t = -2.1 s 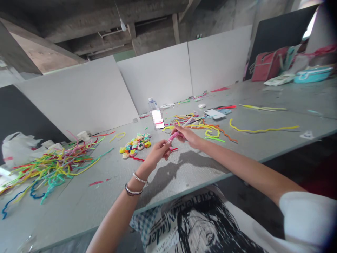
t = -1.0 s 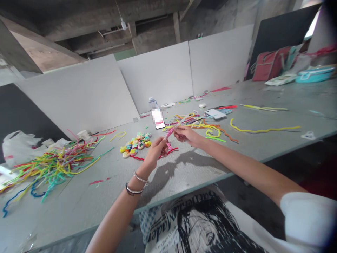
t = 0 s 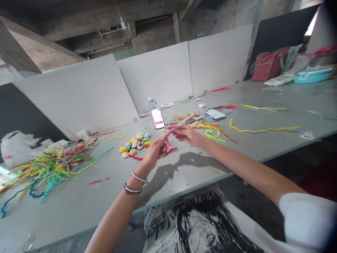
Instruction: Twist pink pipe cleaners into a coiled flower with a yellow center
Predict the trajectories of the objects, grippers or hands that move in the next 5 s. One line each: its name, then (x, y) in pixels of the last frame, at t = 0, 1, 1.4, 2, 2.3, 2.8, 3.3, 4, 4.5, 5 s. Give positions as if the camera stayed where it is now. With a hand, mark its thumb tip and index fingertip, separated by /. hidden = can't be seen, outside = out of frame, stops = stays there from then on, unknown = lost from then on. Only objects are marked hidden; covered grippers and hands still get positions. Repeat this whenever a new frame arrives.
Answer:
left hand: (166, 137)/(169, 143) (170, 140)/(170, 146) (166, 136)/(169, 147) (168, 140)/(163, 153) (167, 138)/(170, 148) (169, 144)/(167, 146) (168, 142)/(170, 147) (170, 144)/(168, 146) stops
right hand: (174, 131)/(169, 130) (175, 133)/(173, 131) (175, 132)/(171, 132) (174, 132)/(171, 135) (171, 134)/(174, 137) (172, 132)/(170, 134) (173, 132)/(168, 131) stops

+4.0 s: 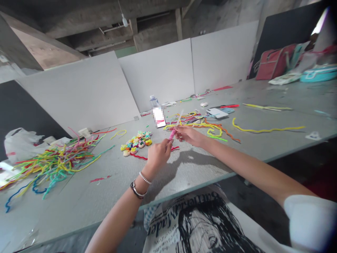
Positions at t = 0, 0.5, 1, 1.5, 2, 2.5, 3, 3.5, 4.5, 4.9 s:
right hand: (175, 129)/(170, 130) (175, 131)/(171, 130) (176, 128)/(171, 130) (175, 129)/(176, 132) (176, 133)/(174, 133) (175, 132)/(173, 132) (174, 131)/(174, 134) (171, 136)/(173, 137) (171, 144)/(169, 141) (172, 144)/(170, 141)

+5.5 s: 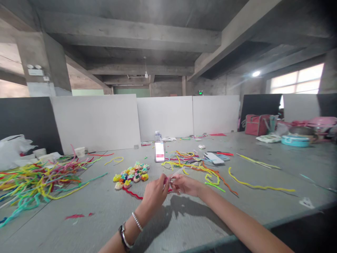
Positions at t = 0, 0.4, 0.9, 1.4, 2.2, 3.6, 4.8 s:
pink pipe cleaner coiled on a thin white rod: (168, 179) (170, 184) (166, 182) (168, 185) (168, 183) (168, 183) (174, 189)
left hand: (168, 181)/(166, 183) (171, 184)/(170, 185) (169, 182)/(165, 183) (167, 180)/(166, 181) (171, 184)/(169, 180) (171, 183)/(170, 179) (176, 191)/(173, 191)
right hand: (172, 186)/(170, 182) (175, 194)/(175, 190) (168, 191)/(166, 189) (167, 183)/(168, 187) (170, 185)/(171, 189) (172, 183)/(171, 189) (173, 183)/(173, 186)

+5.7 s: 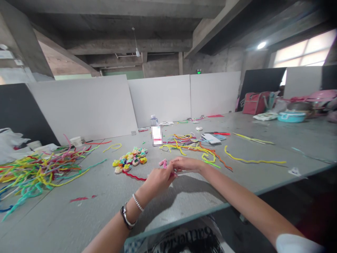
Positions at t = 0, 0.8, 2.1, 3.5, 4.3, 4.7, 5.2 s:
pink pipe cleaner coiled on a thin white rod: (170, 169) (168, 168) (163, 162) (164, 162) (167, 157) stops
left hand: (175, 176)/(173, 170) (174, 175)/(171, 168) (163, 163)/(163, 162) (166, 160)/(165, 164) (164, 163)/(162, 157) (167, 168)/(163, 165) (166, 164)/(163, 165)
right hand: (169, 166)/(172, 172) (170, 164)/(175, 169) (167, 162)/(168, 164) (167, 162)/(166, 164) (172, 150)/(173, 154) (171, 150)/(172, 154) (172, 148)/(171, 151)

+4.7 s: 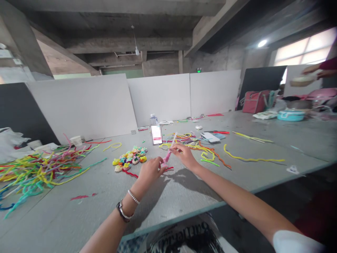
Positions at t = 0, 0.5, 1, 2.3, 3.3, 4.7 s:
left hand: (166, 167)/(162, 163) (165, 163)/(163, 163) (164, 163)/(162, 167) (167, 164)/(166, 169) (166, 157)/(166, 163) (169, 159)/(168, 165)
right hand: (170, 149)/(171, 153) (171, 147)/(171, 150) (170, 150)/(169, 153) (174, 148)/(170, 146) (174, 148)/(172, 146) (173, 148)/(168, 146)

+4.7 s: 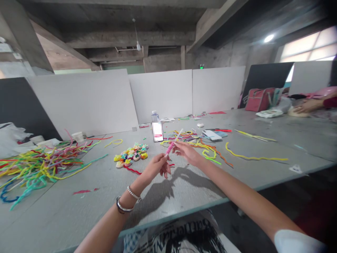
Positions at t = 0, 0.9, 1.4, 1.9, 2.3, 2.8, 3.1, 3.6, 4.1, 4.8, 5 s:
left hand: (170, 156)/(169, 162) (171, 156)/(171, 162) (168, 158)/(168, 160) (165, 159)/(165, 157) (165, 159)/(165, 156) (167, 157)/(169, 160) (169, 156)/(170, 162) (168, 159)/(169, 164) (168, 157)/(169, 160) (163, 154)/(161, 158) (163, 154)/(161, 158)
right hand: (175, 145)/(170, 143) (175, 148)/(171, 148) (174, 144)/(171, 145) (172, 144)/(165, 147) (173, 143)/(168, 148) (174, 144)/(168, 150) (175, 143)/(167, 147) (180, 145)/(172, 149) (181, 139)/(168, 144) (211, 138)/(211, 136) (218, 134)/(217, 132)

